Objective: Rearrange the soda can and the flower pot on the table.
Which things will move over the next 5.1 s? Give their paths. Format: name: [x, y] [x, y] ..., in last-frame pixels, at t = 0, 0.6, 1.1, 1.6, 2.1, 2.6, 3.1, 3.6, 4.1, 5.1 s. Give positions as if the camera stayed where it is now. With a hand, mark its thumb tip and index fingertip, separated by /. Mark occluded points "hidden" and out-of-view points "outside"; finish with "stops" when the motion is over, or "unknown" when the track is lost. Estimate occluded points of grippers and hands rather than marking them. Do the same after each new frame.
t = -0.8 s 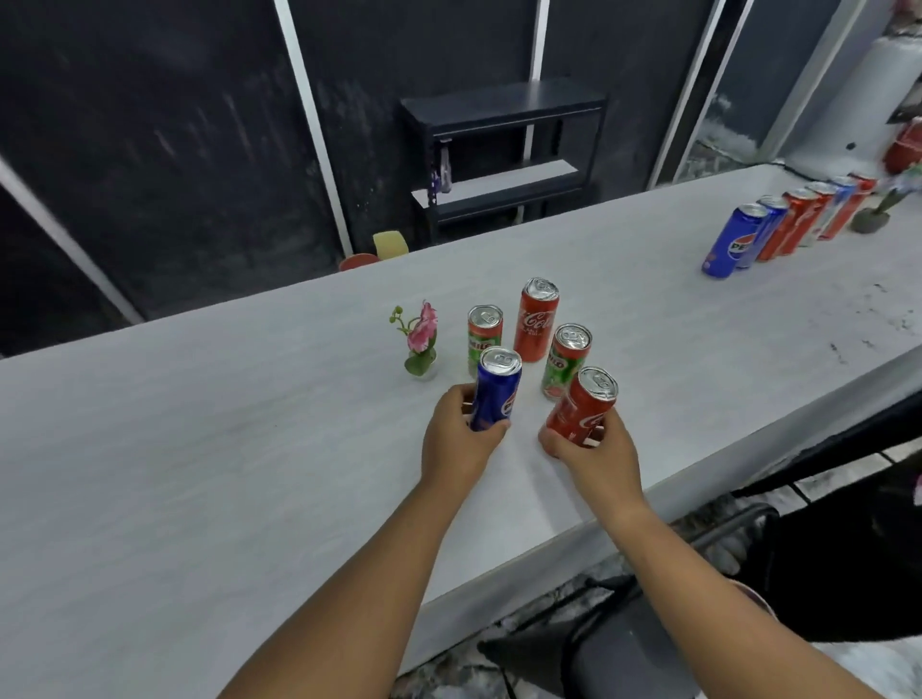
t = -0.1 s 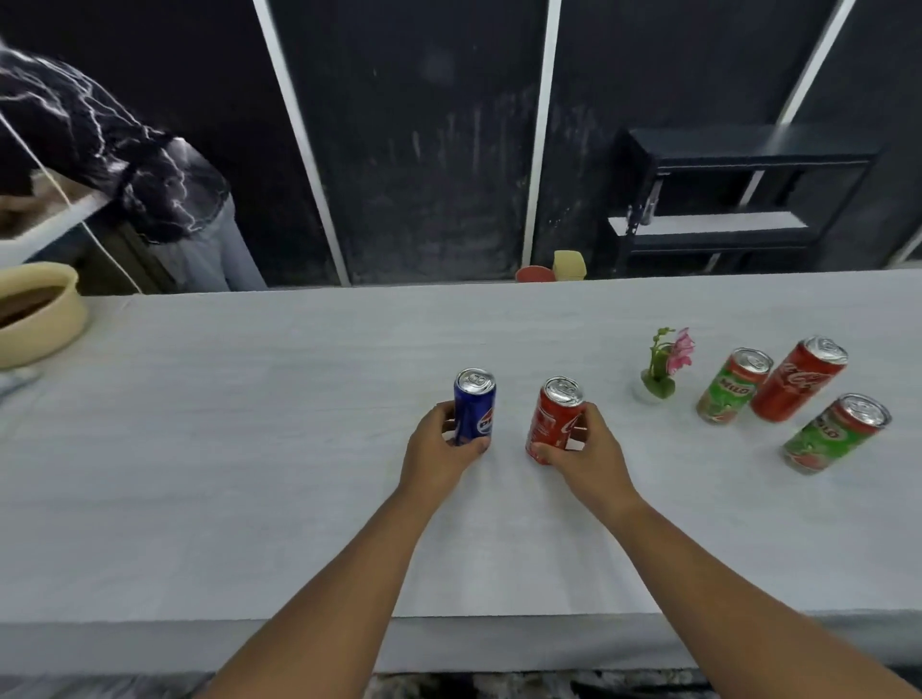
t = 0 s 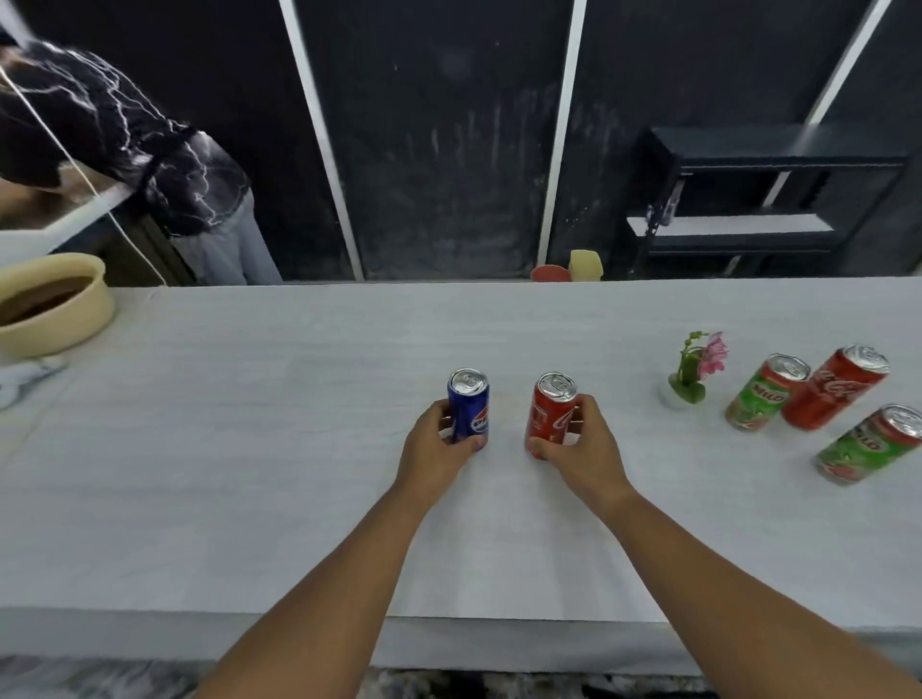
blue Pepsi can: [468, 406] [438, 395] stops
red Coca-Cola can: [550, 414] [506, 397] stops
green Milo can: [766, 392] [766, 392] [766, 392] [766, 392] [762, 392] [688, 406] [570, 400] stops
green Milo can: [870, 444] [870, 444] [870, 444] [870, 444] [865, 442] [756, 434] [626, 397] stops
red Coca-Cola can: [836, 388] [836, 388] [836, 388] [836, 388] [836, 388] [836, 388] [836, 388] [836, 388] [836, 388] [758, 431]
left hand: [483, 443]/[462, 408] [448, 433]/[427, 401] [447, 465]/[428, 436] [681, 471]/[670, 443] [773, 426]/[740, 385] [699, 441]/[676, 406] [583, 428]/[557, 401] [580, 422]/[550, 396] [562, 475]/[539, 440] [468, 506]/[467, 486]
right hand: [527, 445]/[559, 407] [495, 433]/[519, 403] [522, 448]/[549, 411] [744, 470]/[778, 453] [825, 444]/[885, 443] [729, 452]/[758, 431] [608, 424]/[630, 393] [607, 421]/[625, 390] [660, 468]/[685, 435] [725, 459]/[755, 444]

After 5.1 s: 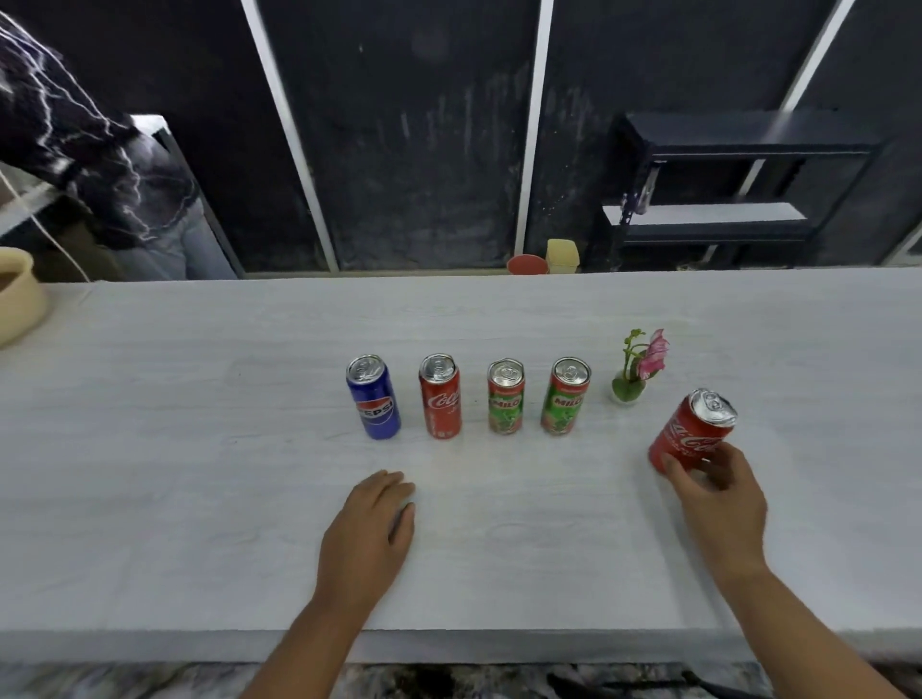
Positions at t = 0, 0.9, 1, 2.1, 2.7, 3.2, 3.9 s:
red Coca-Cola can: [691, 432] [298, 412] [301, 404] stops
small pot with pink flower: [634, 375] [634, 375] [634, 375] [634, 375] [635, 376] [612, 448] [427, 472]
left hand: [399, 514]/[400, 492] [264, 478]/[259, 458] [264, 478]/[260, 457] [460, 522]/[454, 488] [469, 514]/[465, 480] [431, 525]/[427, 483] [366, 536]/[365, 491]
right hand: [657, 461]/[689, 445] [280, 446]/[304, 412] [283, 435]/[308, 404] [585, 464]/[602, 441] [617, 391]/[631, 387] [590, 467]/[612, 458] [403, 496]/[441, 486]

